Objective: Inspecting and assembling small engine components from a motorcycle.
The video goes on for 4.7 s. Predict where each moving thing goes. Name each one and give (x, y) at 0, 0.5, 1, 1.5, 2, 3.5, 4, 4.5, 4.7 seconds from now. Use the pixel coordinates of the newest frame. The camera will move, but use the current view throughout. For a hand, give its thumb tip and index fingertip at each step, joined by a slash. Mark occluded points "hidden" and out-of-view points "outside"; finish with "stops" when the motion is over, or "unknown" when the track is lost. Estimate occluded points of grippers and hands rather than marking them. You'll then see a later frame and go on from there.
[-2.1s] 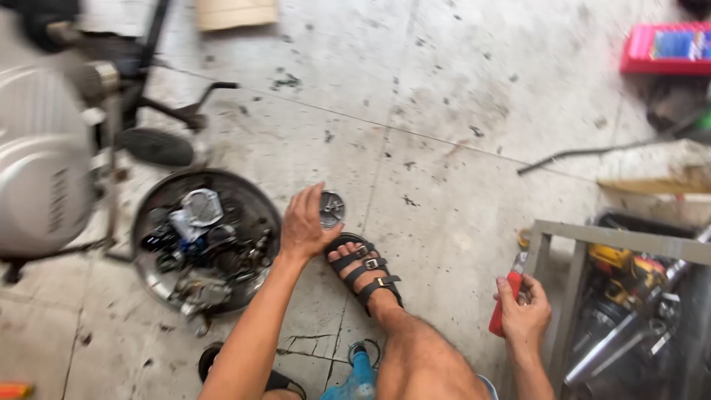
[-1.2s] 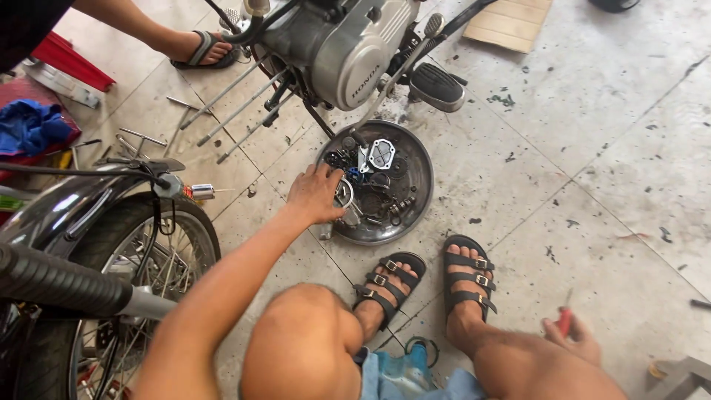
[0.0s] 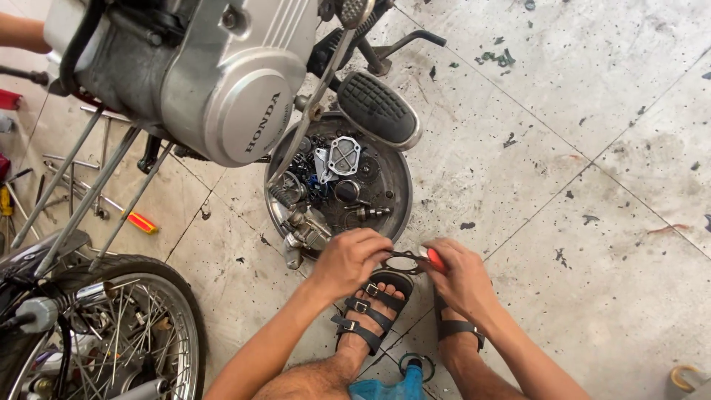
red utility knife: (434, 259) (641, 254) (555, 263) (548, 267) (545, 265) (536, 266) (531, 268) stops
blue perforated ring: (317, 186) (322, 190) (326, 195) (330, 199) (329, 197) (333, 196) (332, 198) (331, 196) (327, 204)
left hand: (381, 249)/(388, 245) (328, 235)/(301, 206) (327, 198)/(308, 164) (335, 214)/(322, 186) (313, 191)/(304, 169) (326, 200)/(326, 213) (338, 192)/(328, 170) (337, 204)/(317, 183) (324, 219)/(330, 184)
right hand: (424, 264)/(424, 246) (678, 217)/(668, 211) (551, 239)/(550, 236) (537, 248)/(539, 244) (530, 249)/(531, 244) (522, 250)/(523, 244) (516, 255)/(517, 248) (515, 257)/(515, 250) (512, 258)/(513, 246)

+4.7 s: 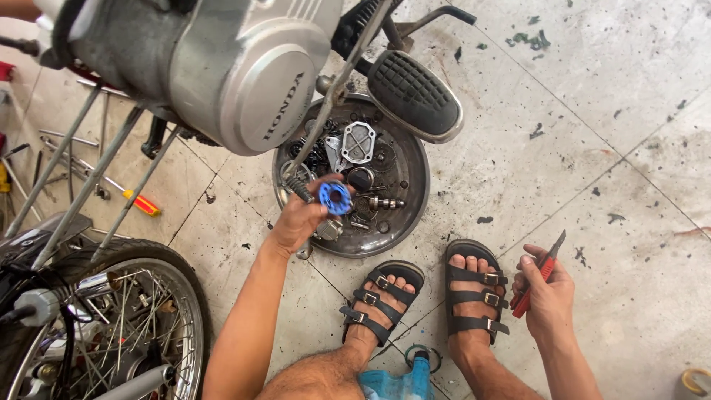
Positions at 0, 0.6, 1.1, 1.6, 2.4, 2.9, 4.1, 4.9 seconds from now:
red utility knife: (541, 273) (494, 258) (457, 251) (447, 253) (424, 242) (433, 240) (466, 252) (451, 247)
blue perforated ring: (334, 198) (381, 216) (393, 224) (412, 233) (387, 221) (398, 220) (411, 231) (412, 229)
left hand: (330, 213)/(338, 176) (373, 227)/(379, 203) (385, 222)/(390, 208) (410, 248)/(409, 214) (393, 239)/(386, 196) (404, 242)/(385, 213) (411, 254)/(405, 216) (401, 237)/(402, 215)
right hand: (525, 262)/(527, 249) (479, 269)/(492, 238) (459, 264)/(450, 242) (451, 270)/(445, 247) (426, 256)/(423, 237) (434, 255)/(431, 233) (470, 242)/(458, 228) (447, 256)/(447, 239)

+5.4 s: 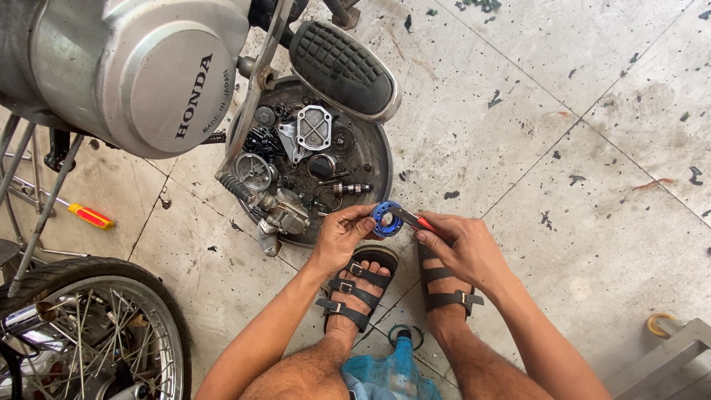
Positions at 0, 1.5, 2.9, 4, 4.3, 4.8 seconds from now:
red utility knife: (423, 224) (430, 233) (443, 228) (445, 221) stops
blue perforated ring: (387, 218) (382, 221) (390, 225) (361, 235) (342, 215) (308, 188)
left hand: (378, 219)/(383, 205) (367, 204)/(382, 205) (378, 220)/(383, 211) (359, 242)/(355, 220) (339, 221)/(337, 197) (289, 179)/(284, 158)
right hand: (422, 234)/(418, 215) (421, 236)/(413, 221) (437, 230)/(426, 213) (445, 236)/(443, 213) stops

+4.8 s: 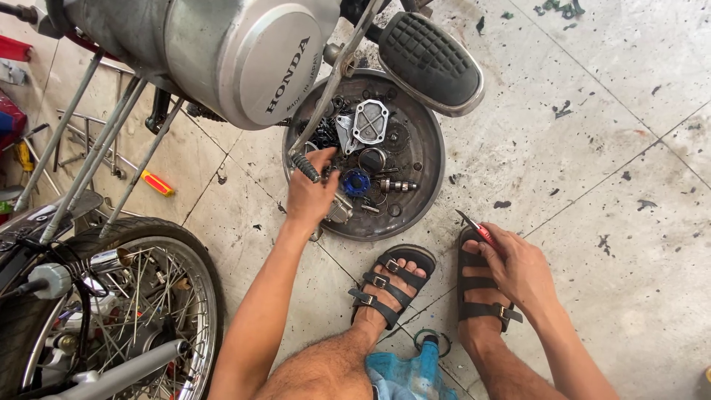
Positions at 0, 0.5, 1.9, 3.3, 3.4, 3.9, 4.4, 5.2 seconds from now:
red utility knife: (483, 233) (484, 234) (488, 235) (494, 235) (494, 234) (514, 234) (529, 228) (533, 231)
silver carburetor: (337, 207) (337, 207) (307, 197) (304, 194) (311, 199) (331, 197) (333, 179) (333, 179)
left hand: (336, 171)/(334, 150) (377, 225)/(381, 218) (319, 210)/(279, 176) (317, 202)/(276, 177) (334, 212)/(284, 173) (345, 215)/(319, 174) (332, 163)/(310, 150) (340, 114)/(330, 104)
right hand: (482, 248)/(481, 226) (483, 247)/(483, 225) (487, 250)/(486, 227) (493, 250)/(495, 228) (493, 251)/(495, 227) (508, 247)/(512, 223) (522, 241)/(530, 219) (530, 243)/(539, 221)

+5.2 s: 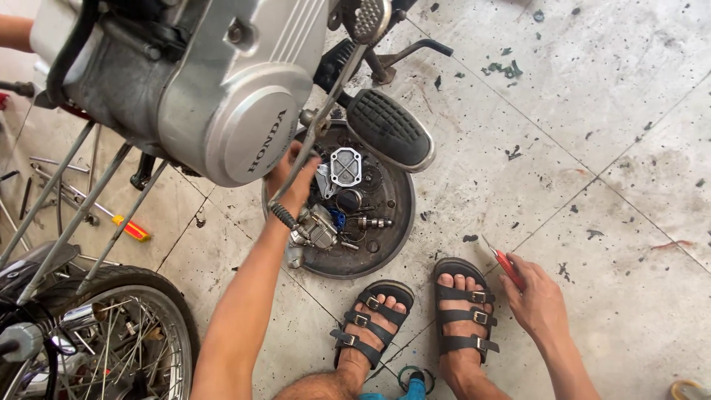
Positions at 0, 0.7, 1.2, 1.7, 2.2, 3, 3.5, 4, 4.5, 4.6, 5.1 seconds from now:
small round metal cap: hidden (427, 265) (438, 261) (440, 261) (442, 267) (427, 281) (389, 240) (421, 270) (429, 282) (429, 284) (433, 279)
left hand: (320, 163)/(310, 155) (425, 274)/(443, 250) (434, 271)/(432, 256) (436, 268)/(434, 259) (435, 277)/(432, 265) (424, 288)/(431, 269) (385, 239)/(394, 227) (418, 280)/(423, 257) (429, 293)/(426, 266) (427, 297)/(425, 271) (436, 297)/(426, 273)
right hand: (504, 278)/(511, 256) (438, 266)/(437, 257) (447, 260)/(450, 254) (454, 259)/(453, 264) (447, 278)/(454, 275) (439, 286)/(440, 288) (437, 305)/(438, 301) (447, 275)/(450, 259) (444, 281)/(442, 281) (446, 282)/(444, 285) (446, 277)/(447, 277)

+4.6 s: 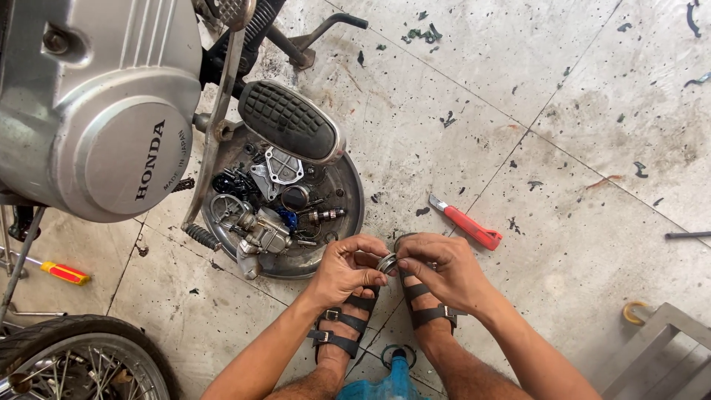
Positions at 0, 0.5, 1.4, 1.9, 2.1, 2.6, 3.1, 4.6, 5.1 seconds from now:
small round metal cap: (387, 262) (391, 256) (400, 272) (359, 235) (357, 215) (385, 250) (391, 254) (385, 246) (396, 260)
left hand: (389, 275)/(384, 250) (397, 273)/(386, 251) (403, 297)/(394, 270) (361, 250)/(352, 225) (358, 232)/(348, 208) (384, 268)/(382, 236) (396, 270)/(388, 240) (384, 252)/(387, 231) (399, 275)/(389, 256)
right hand: (400, 257)/(398, 261) (400, 251)/(402, 252) (402, 274)/(414, 271) (400, 267)/(404, 263) (427, 255)/(425, 250) (401, 245)/(393, 237) (404, 247)/(404, 247) (401, 241)/(400, 239) (408, 250)/(410, 252)

